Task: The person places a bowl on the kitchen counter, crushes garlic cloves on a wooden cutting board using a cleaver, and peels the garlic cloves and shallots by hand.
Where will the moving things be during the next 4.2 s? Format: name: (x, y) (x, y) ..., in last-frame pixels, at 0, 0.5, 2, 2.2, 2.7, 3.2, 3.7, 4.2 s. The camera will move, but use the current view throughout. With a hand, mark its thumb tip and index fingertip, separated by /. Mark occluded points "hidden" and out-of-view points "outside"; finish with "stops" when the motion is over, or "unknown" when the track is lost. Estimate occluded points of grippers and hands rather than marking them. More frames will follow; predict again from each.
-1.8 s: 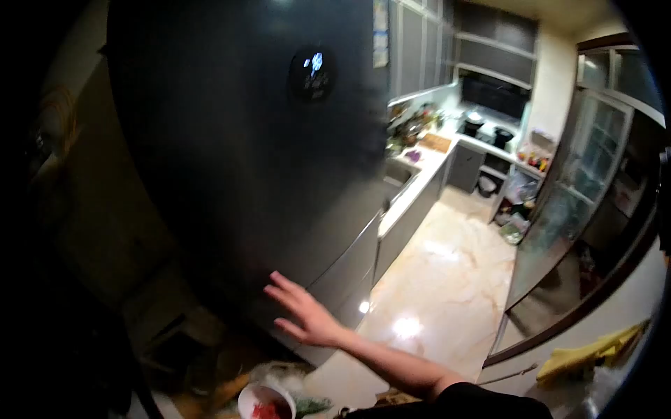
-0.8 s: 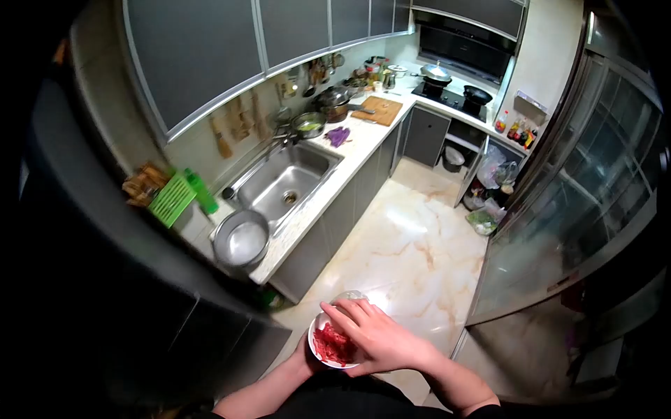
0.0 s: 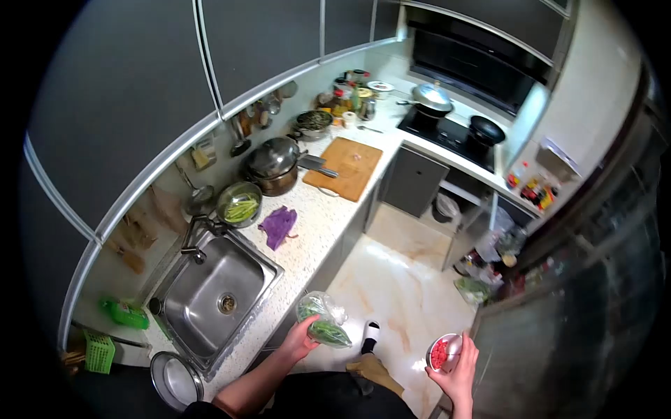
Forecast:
white bowl of red meat: (446, 354) (401, 192) (371, 127) stops
plastic bag of green vegetables: (322, 319) (308, 241) (298, 194) stops
steel cleaver: (315, 164) (315, 164) (315, 164) (315, 164) (317, 158) (345, 149) (379, 131) (388, 146)
left hand: (318, 317)/(320, 313) (305, 232)/(292, 235) (342, 183)/(319, 187) (348, 181)/(324, 182) (355, 173)/(338, 167) (374, 160)/(369, 156) (359, 154)/(357, 147) (371, 143)/(367, 140)
right hand: (428, 370)/(465, 333) (403, 207)/(402, 171) (376, 145)/(374, 142) (383, 149)/(381, 144) (348, 154)/(342, 147) (376, 144)/(367, 137) (401, 133)/(394, 126) (410, 149)/(402, 139)

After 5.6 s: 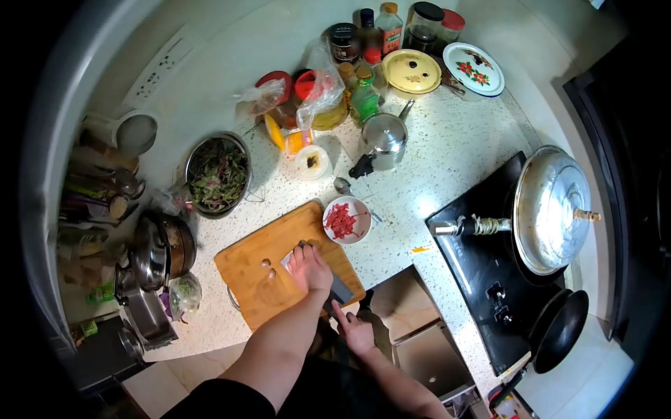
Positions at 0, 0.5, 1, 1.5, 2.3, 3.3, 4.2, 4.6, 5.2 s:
steel cleaver: (329, 285) (315, 277) (322, 270) (312, 251) stops
garlic clove: hidden hidden (300, 285) (250, 291) (266, 299) (271, 296) (276, 283) (275, 279) (280, 276)
left hand: (315, 249)/(311, 250) (261, 285)/(261, 284) (304, 289)/(298, 280) (253, 298)/(247, 288) (269, 309)/(261, 293) (267, 301)/(267, 286) (269, 279)/(280, 275) (264, 276)/(274, 268) (279, 280)/(274, 266)
right hand: (341, 325)/(335, 301) (335, 332)/(334, 303) (338, 325)/(333, 298) (338, 299)/(328, 280) (274, 298)/(271, 292) (279, 295)/(276, 291) (281, 285)/(279, 283) (290, 278)/(287, 276) (282, 285)/(282, 271)

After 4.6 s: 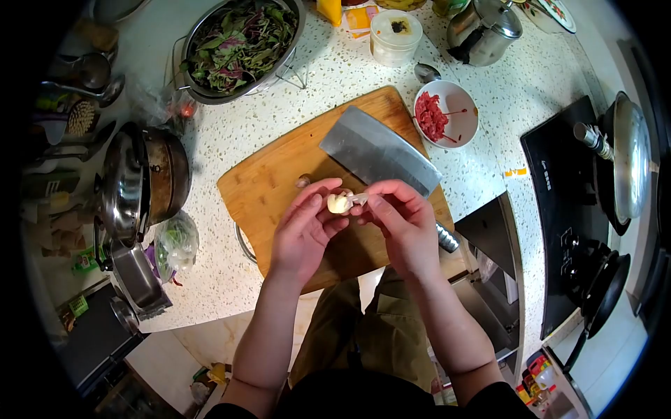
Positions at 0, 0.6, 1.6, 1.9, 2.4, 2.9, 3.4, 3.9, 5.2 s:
garlic clove: (339, 202) (350, 195) (346, 205) (347, 208) (345, 204) (338, 204) (337, 198) (342, 205) (332, 201)
left hand: (316, 197)/(334, 182) (347, 204)/(339, 176) (347, 214)/(329, 194) (348, 216)/(331, 196) (346, 213)/(325, 189) (340, 210)/(324, 194) (339, 205)/(321, 190) (344, 211)/(330, 201) (329, 210)/(309, 195)
right hand: (371, 198)/(364, 194) (356, 211)/(357, 185) (358, 212)/(361, 194) (361, 217)/(363, 203) (361, 206)/(365, 194) (347, 208)/(345, 187) (352, 203)/(354, 187) (353, 202)/(359, 192) (351, 201)/(344, 192)

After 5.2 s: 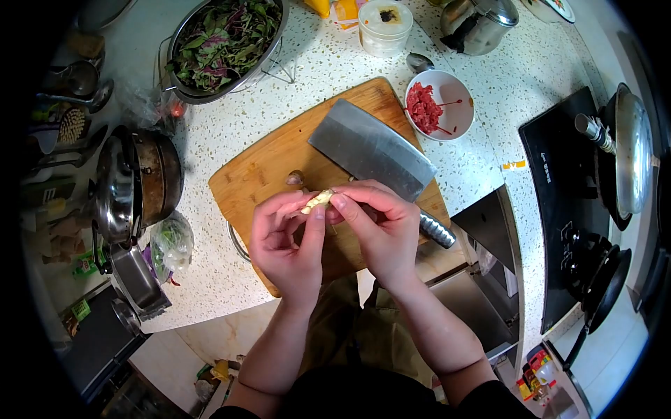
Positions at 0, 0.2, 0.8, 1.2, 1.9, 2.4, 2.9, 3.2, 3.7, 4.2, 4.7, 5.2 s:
steel cleaver: (374, 153) (374, 153) (374, 153) (374, 153) (383, 156) (456, 134) (397, 189) (397, 191) (391, 184) (424, 188) (446, 161) (367, 210)
garlic clove: (319, 200) (321, 200) (330, 215) (334, 215) (349, 211) (369, 188) hidden hidden hidden hidden (360, 184) (360, 184)
left hand: (316, 208)/(295, 194) (315, 209)/(295, 188) (316, 211)/(333, 194) (334, 219)/(339, 203) (351, 218)/(351, 203) (371, 198)/(365, 177) (362, 197)/(365, 189) (360, 199)/(363, 184) (360, 198)/(364, 185) (357, 191)/(351, 162) (302, 133)/(317, 124) (308, 201)/(302, 189)
right hand: (337, 200)/(331, 190) (342, 198)/(338, 190) (374, 194)/(378, 187) (482, 156)/(480, 146) (420, 232)/(422, 195) (458, 251)/(465, 210) (427, 266)/(430, 231) (427, 268)/(428, 233) (425, 261)/(424, 224) (459, 273)/(463, 235) (459, 266)/(459, 230) (405, 288)/(400, 259)

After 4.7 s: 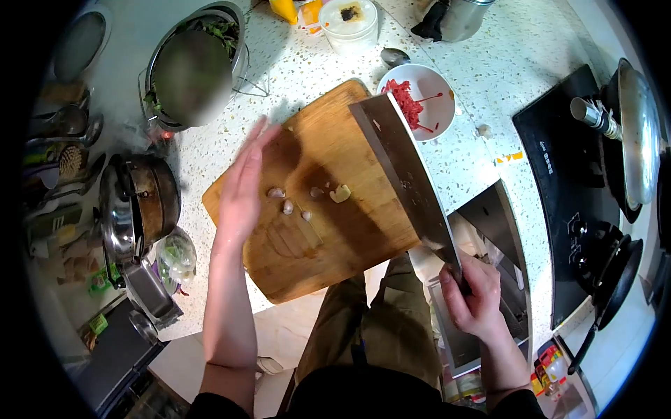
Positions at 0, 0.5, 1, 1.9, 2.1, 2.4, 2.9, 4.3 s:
steel cleaver: (405, 173) (334, 226) (392, 201) (417, 209) (417, 208) (417, 210) (410, 202) (392, 204)
garlic clove: (287, 206) (287, 207) (319, 223) (365, 195) (362, 195) (362, 195) (363, 194) (366, 199)
left hand: (267, 152)/(283, 141) (290, 213)/(282, 203) (315, 230)/(311, 210) (362, 202)/(362, 193) (343, 190)/(343, 185) (286, 124)/(285, 116) (361, 209)/(363, 198) (363, 209)/(360, 201)
right hand: (441, 277)/(439, 240) (388, 298)/(383, 268) (425, 286)/(424, 254) (435, 289)/(435, 258) (435, 289)/(435, 256) (435, 287)/(436, 259) (433, 287)/(433, 255) (424, 292)/(424, 258)

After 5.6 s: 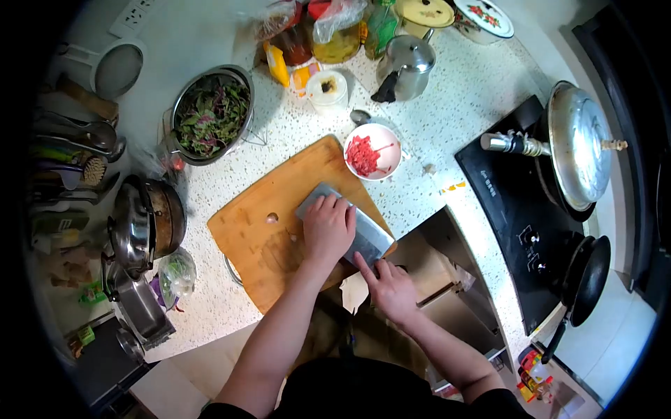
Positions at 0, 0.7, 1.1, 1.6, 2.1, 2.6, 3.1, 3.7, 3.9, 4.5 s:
steel cleaver: (351, 227) (354, 229) (353, 226) (364, 224) (353, 224) (367, 228) (366, 226) (368, 223) (366, 222) (353, 224)
garlic clove: (272, 218) (272, 218) (272, 218) (266, 218) (321, 225) hidden hidden hidden hidden hidden
left hand: (352, 207)/(343, 211) (351, 187)/(347, 198) (357, 184)/(350, 195) (270, 222)/(266, 213) (326, 234)/(318, 220) (322, 215)/(314, 219) (347, 186)/(340, 194) (350, 186)/(343, 191) (349, 182)/(343, 187) (396, 178)/(381, 114)
right hand: (375, 281)/(360, 252) (365, 283)/(356, 256) (363, 282)/(355, 252) (384, 283)/(379, 241) (372, 308)/(373, 260) (387, 298)/(380, 261) (371, 285)/(364, 252) (367, 285)/(364, 248) (368, 283)/(362, 247) (365, 288)/(357, 249)

